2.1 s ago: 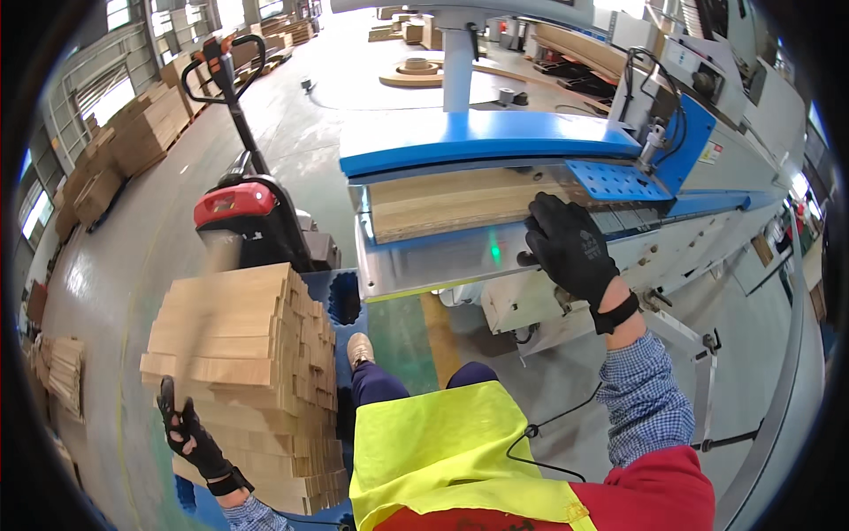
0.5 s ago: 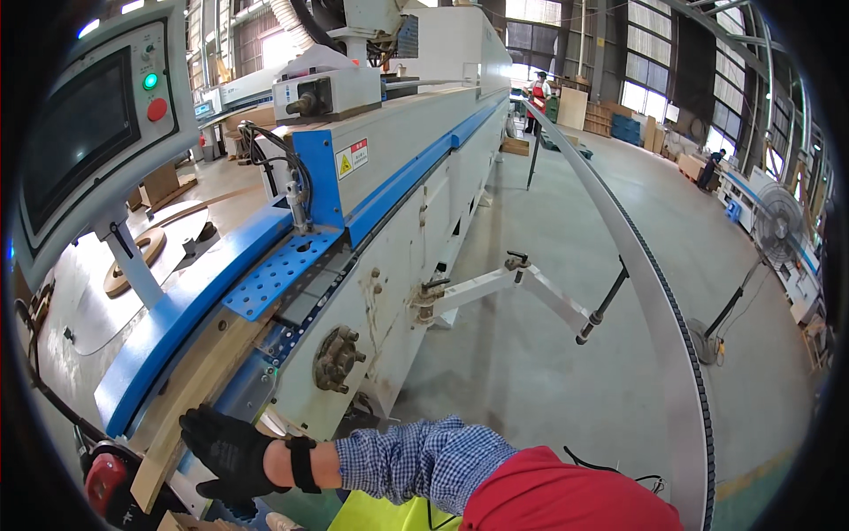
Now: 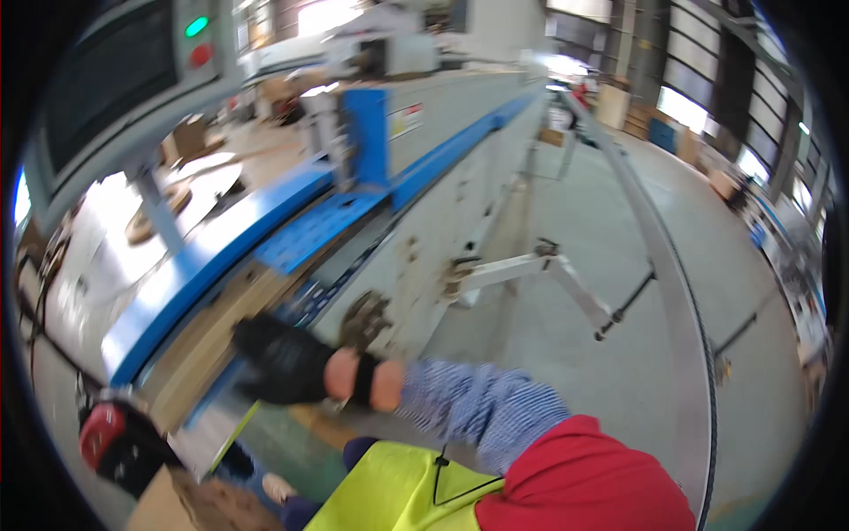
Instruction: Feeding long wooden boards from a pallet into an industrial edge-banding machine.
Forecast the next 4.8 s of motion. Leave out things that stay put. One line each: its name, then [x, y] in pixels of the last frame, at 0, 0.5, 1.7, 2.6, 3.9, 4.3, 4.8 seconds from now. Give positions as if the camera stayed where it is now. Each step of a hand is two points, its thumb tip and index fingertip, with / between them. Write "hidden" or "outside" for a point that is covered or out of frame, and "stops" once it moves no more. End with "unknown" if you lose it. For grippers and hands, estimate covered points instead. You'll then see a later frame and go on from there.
long wooden board: [232, 339] [222, 353] [247, 306] hidden hidden hidden hidden
long wooden board: hidden hidden [174, 442] [217, 348] [255, 299] [276, 280] [295, 267]
right hand: [249, 386]/[244, 332] [280, 337]/[263, 326] [273, 460]/[240, 393] [259, 363]/[241, 337] [297, 311]/[280, 293] [325, 282]/[310, 262] [339, 314]/[324, 282]

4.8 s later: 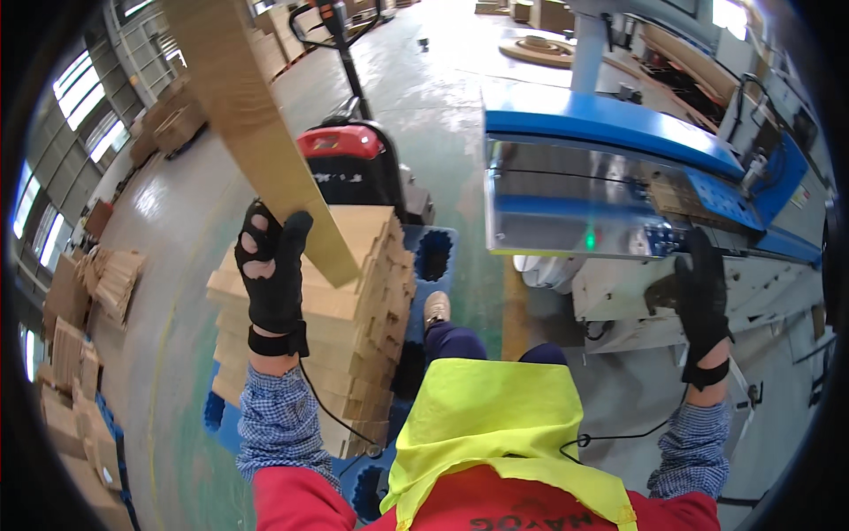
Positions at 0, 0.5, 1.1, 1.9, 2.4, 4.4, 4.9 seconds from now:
long wooden board: [252, 119] [548, 202] [580, 187] [630, 187] [620, 187] hidden hidden
long wooden board: hidden hidden hidden hidden hidden [645, 284] [605, 360]
left hand: [289, 223]/[285, 203] [514, 234]/[530, 202] [296, 325]/[296, 315] [459, 297]/[465, 281] [478, 302]/[486, 285] [467, 355]/[493, 325] [455, 373]/[470, 341]
right hand: [680, 263]/[691, 232] [543, 284]/[581, 215] [555, 241]/[593, 196] [612, 228]/[634, 199] [611, 224]/[633, 197] [568, 371]/[601, 300] [625, 348]/[601, 325]

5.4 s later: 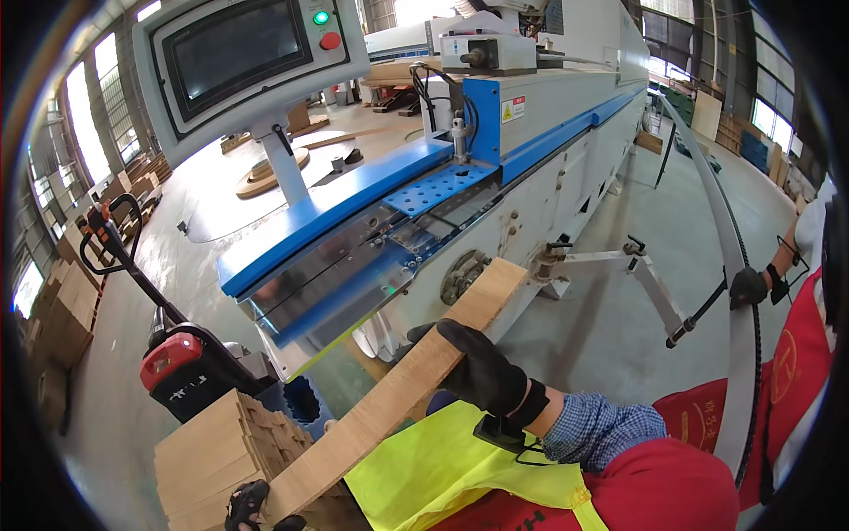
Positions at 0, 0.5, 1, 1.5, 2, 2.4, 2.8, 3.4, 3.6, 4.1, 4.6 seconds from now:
long wooden board: [395, 392] [324, 353] [322, 298] [332, 281] [330, 279] [350, 262] [368, 246] [374, 239] [380, 233] hidden hidden
left hand: [303, 522]/[268, 490] [236, 485]/[210, 454] [248, 394]/[229, 374] [257, 350]/[226, 326] [268, 387]/[256, 372] [325, 428]/[325, 422] unknown
right hand: [447, 322]/[411, 333] [385, 287]/[366, 310] [345, 349]/[356, 300] [338, 314]/[358, 268] [326, 324]/[342, 281] [333, 321]/[345, 278] [322, 324]/[337, 276] [420, 240]/[424, 226] [392, 268]/[402, 237] [381, 278]/[394, 242] [381, 277]/[395, 242]

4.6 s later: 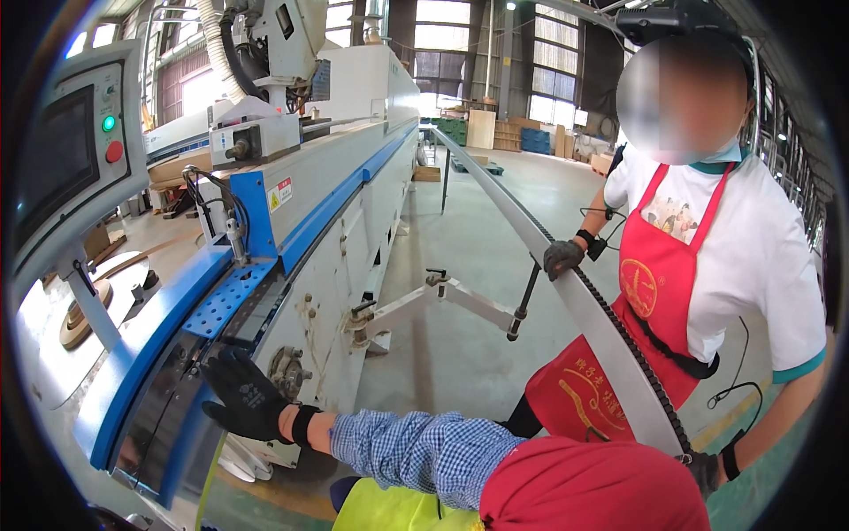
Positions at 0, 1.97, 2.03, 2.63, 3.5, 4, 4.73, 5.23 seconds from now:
right hand: [212, 406]/[210, 366] [213, 411]/[205, 371] [218, 407]/[211, 368] [214, 408]/[210, 367] [226, 427]/[212, 378] outside/[420, 146] [519, 309]/[445, 99] [364, 280]/[366, 144]

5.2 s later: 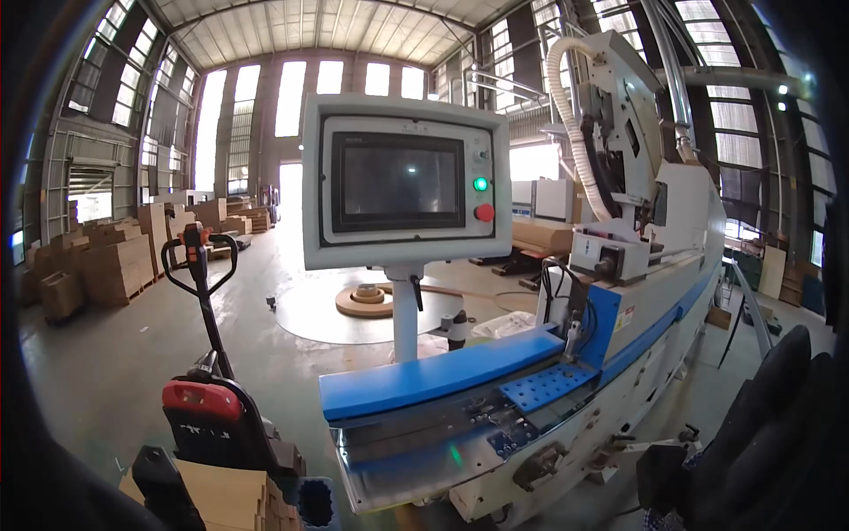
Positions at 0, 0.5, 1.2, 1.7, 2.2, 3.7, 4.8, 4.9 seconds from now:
long wooden board: hidden hidden hidden hidden hidden outside [408, 520] [422, 506]
left hand: [307, 482]/[293, 472] [223, 468]/[210, 447] unknown
right hand: [714, 455]/[738, 357] [704, 482]/[733, 390] outside/[726, 467] outside outside outside outside/[429, 510] [439, 529]/[429, 490]

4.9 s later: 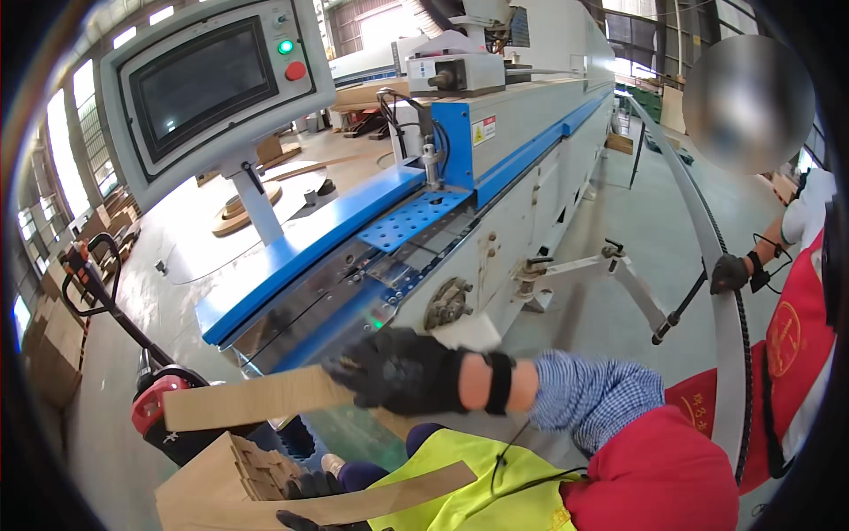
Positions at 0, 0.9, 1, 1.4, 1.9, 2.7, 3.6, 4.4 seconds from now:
long wooden board: [332, 385] [305, 324] [309, 319] [330, 305] [367, 269] hidden hidden hidden
long wooden board: [338, 508] hidden hidden hidden hidden [319, 469] [309, 324] [323, 302]
left hand: [298, 514]/[296, 483] [299, 513]/[315, 488] [341, 479]/[317, 491] [354, 471]/[331, 470] [329, 475]/[315, 468] [286, 525]/[270, 484] outside outside
right hand: [361, 404]/[331, 365] [304, 385]/[302, 332] [300, 389]/[297, 335] [332, 361]/[324, 311] [391, 275]/[395, 249] [357, 475]/[320, 448] [309, 390]/[304, 333] [365, 307]/[353, 296]

